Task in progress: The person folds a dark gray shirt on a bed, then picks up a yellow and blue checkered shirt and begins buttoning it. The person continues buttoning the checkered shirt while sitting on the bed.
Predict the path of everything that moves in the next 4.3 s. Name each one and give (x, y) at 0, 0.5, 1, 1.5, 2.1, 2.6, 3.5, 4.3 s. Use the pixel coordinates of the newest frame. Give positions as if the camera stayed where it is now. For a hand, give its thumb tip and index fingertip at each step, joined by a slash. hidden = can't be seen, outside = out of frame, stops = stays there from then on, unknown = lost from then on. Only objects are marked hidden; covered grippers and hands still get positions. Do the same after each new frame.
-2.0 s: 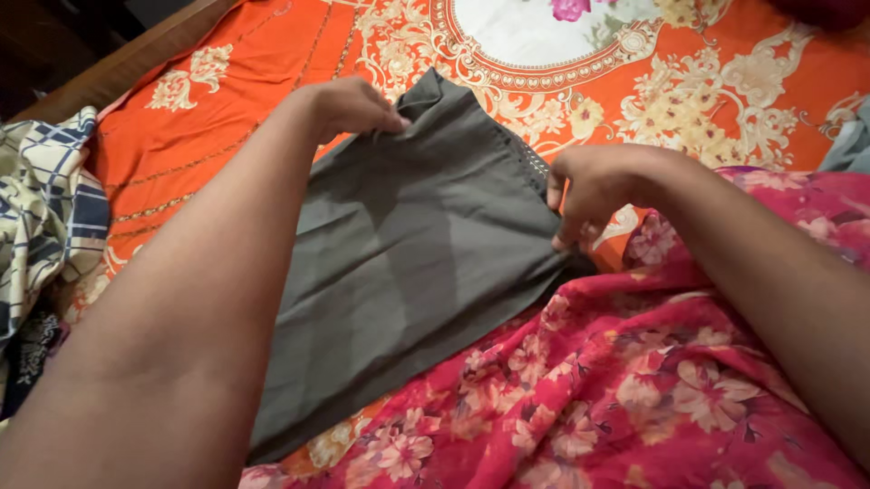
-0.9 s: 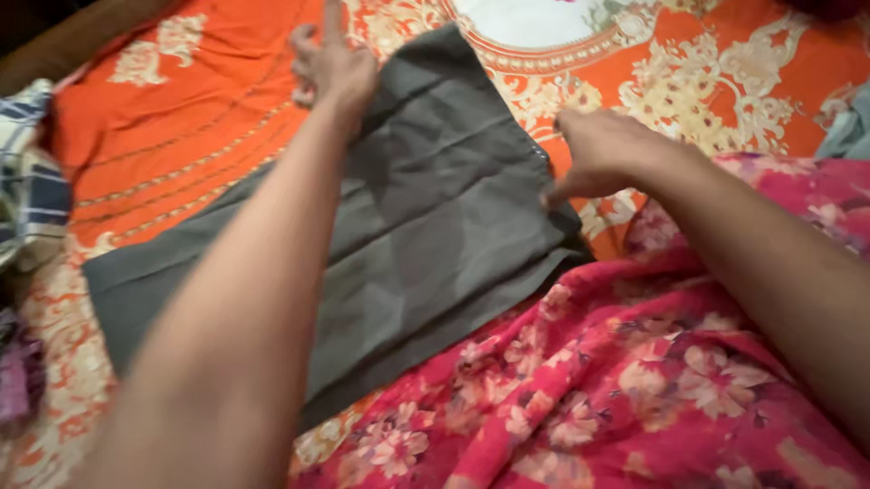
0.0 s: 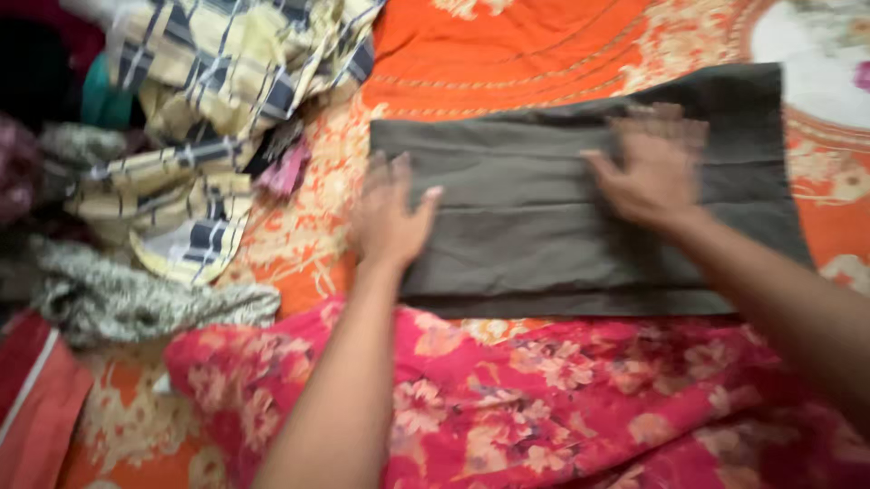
dark gray shirt: (571, 211) (583, 210) (613, 211) (643, 224) (710, 213) (699, 215) (680, 60) (655, 230)
left hand: (443, 186)/(405, 142) (473, 180)/(425, 137) (405, 216)/(392, 217) (607, 92)/(585, 91) (690, 180)/(673, 156) (617, 135)/(605, 174) (741, 153)/(788, 90) (592, 243)/(524, 231)
right hand: (589, 157)/(617, 116) (642, 122)/(664, 86) (515, 181)/(556, 144) (753, 142)/(662, 168) (791, 215)/(779, 211) (792, 228)/outside (797, 162)/(731, 191) (756, 209)/(758, 211)

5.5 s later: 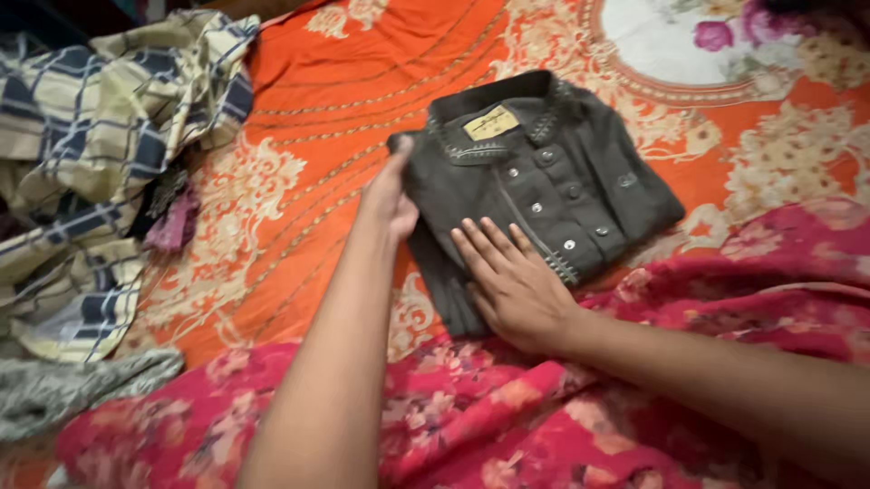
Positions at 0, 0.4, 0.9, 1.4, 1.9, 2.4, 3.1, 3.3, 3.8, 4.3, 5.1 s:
dark gray shirt: (530, 197) (534, 207) (506, 192) (507, 194) (518, 197) (528, 198) (530, 193) (528, 199) (528, 198) (527, 191) (518, 193)
left hand: (399, 152)/(418, 151) (409, 161)/(364, 156) (550, 192)/(517, 195) (564, 160)/(527, 167) (536, 167)/(517, 169) (553, 167)/(530, 168) (521, 169)/(503, 172) (537, 153)/(512, 165) (509, 149)/(465, 152) (446, 230)/(421, 257) (475, 282)/(442, 271)
right hand: (474, 287)/(460, 231) (492, 281)/(482, 253) (620, 196)/(628, 189) (601, 242)/(628, 213) (617, 238)/(630, 233) (604, 264)/(622, 236) (588, 295)/(594, 291) (580, 282)/(584, 284) (559, 239)/(579, 206) (505, 272)/(525, 201) (483, 271)/(499, 250)

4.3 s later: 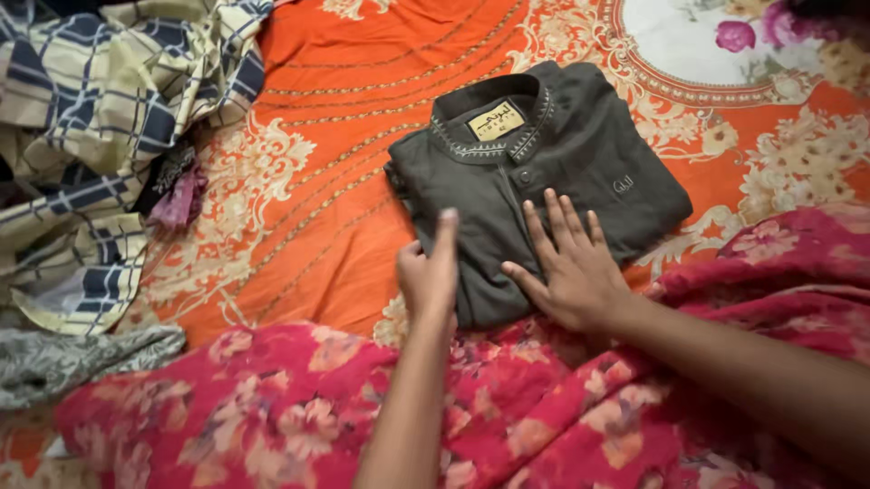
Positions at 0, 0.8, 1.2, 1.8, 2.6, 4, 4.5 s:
dark gray shirt: (533, 187) (525, 189) (530, 196) (519, 185) (495, 198) (498, 168) (497, 172)
left hand: (448, 224)/(420, 249) (476, 278)/(443, 265) (473, 300)/(453, 299) (432, 194)/(424, 203) (429, 185)/(422, 198) (443, 109)/(441, 114) (429, 104)/(404, 125)
right hand: (508, 269)/(531, 197) (486, 268)/(503, 246) (507, 241)/(527, 236) (492, 222)/(510, 220) (401, 151)/(416, 152) (451, 196)/(465, 153) (507, 240)/(521, 217)

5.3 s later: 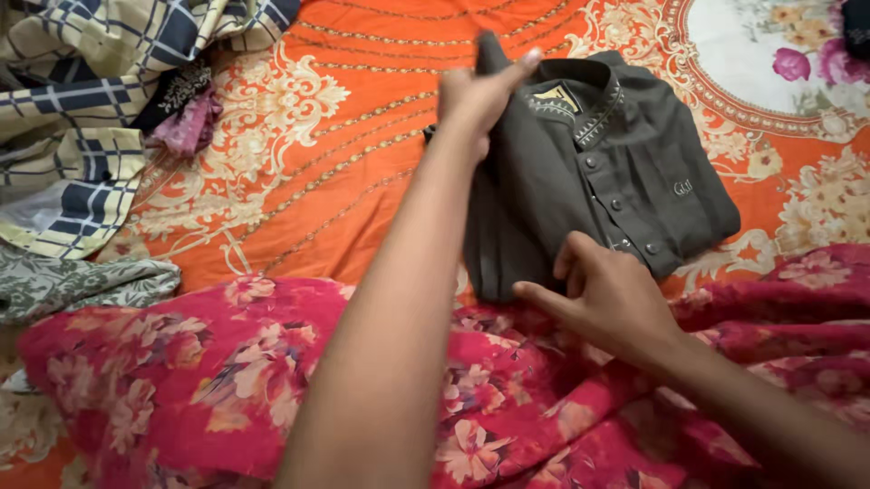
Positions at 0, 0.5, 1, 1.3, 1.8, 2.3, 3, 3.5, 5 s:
dark gray shirt: (598, 174) (601, 180) (608, 184) (591, 174) (580, 189) (573, 228) outside outside hidden
left hand: (541, 54)/(496, 78) (501, 138)/(475, 131) (481, 120)/(468, 116) (453, 124)/(408, 138) (524, 222)/(500, 218) (500, 217)/(475, 219) outside outside (493, 144)/(460, 135)
right hand: (522, 291)/(574, 284) (552, 317)/(576, 316) (491, 316)/(521, 233) (497, 368)/(482, 306) (684, 160)/(701, 178) (642, 224)/(624, 214) outside outside (421, 153)/(412, 132)

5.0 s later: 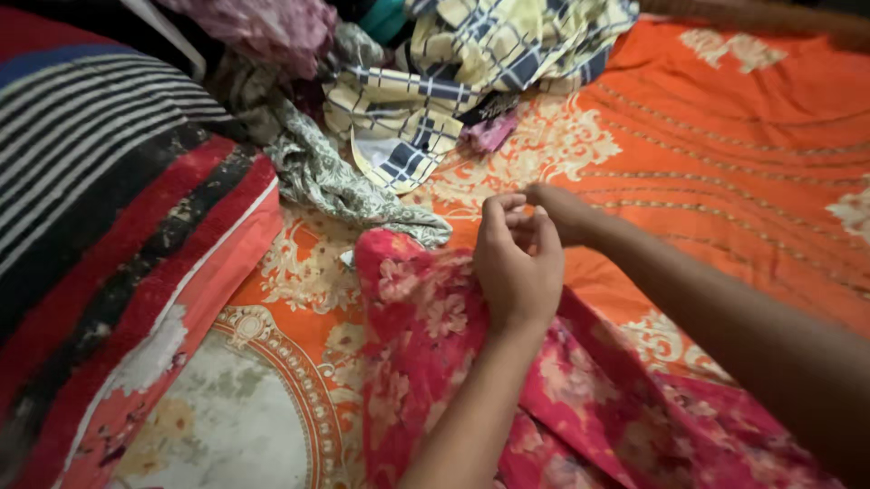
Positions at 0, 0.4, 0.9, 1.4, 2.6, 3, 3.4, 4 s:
yellow and blue checkered shirt: (483, 54) (483, 54) (550, 102) (461, 172) (560, 223) (557, 200) (563, 205) (558, 208)
left hand: (542, 208)/(525, 203) (631, 201)/(609, 186) (583, 228)/(555, 212) (538, 219)/(540, 198) (526, 256)/(517, 253) (637, 280)/(626, 270) (739, 376)/(725, 354) (599, 327)/(587, 322)
right hand: (523, 228)/(519, 215) (499, 129)/(506, 88) (717, 211)/(693, 192) outside (672, 393)/(663, 348) (714, 298)/(698, 289) (717, 318)/(706, 314) (701, 348)/(707, 321)

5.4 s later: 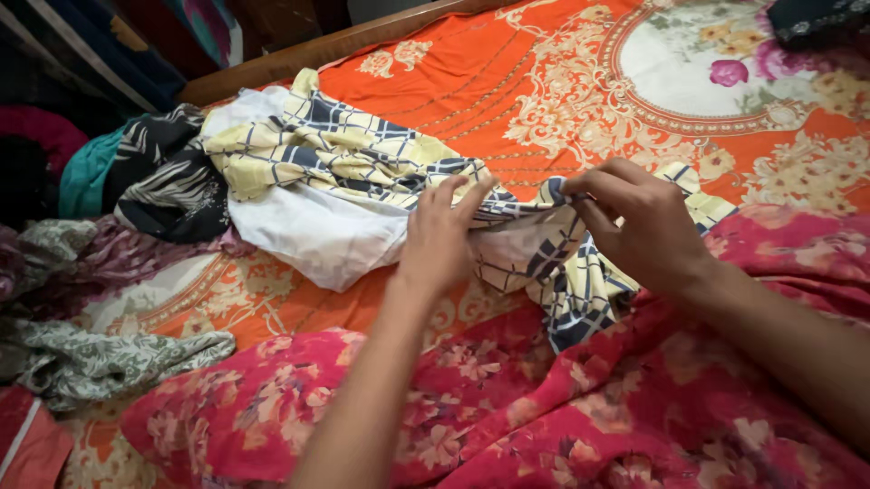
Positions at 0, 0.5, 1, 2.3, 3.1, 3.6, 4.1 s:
yellow and blue checkered shirt: (408, 177) (448, 196) (448, 197) (429, 204) (453, 226) (429, 210) (425, 207)
left hand: (456, 235)/(490, 185) (471, 211)/(459, 195) (425, 214)/(422, 209) (601, 155)/(621, 142) (451, 157)/(427, 179) (473, 221)/(482, 211) (624, 219)/(587, 184)
right hand: (573, 202)/(567, 190) (596, 220)/(592, 207) (607, 196)/(610, 198) (691, 128)/(672, 128) (579, 221)/(571, 208) (601, 214)/(602, 198) (613, 207)/(624, 166)

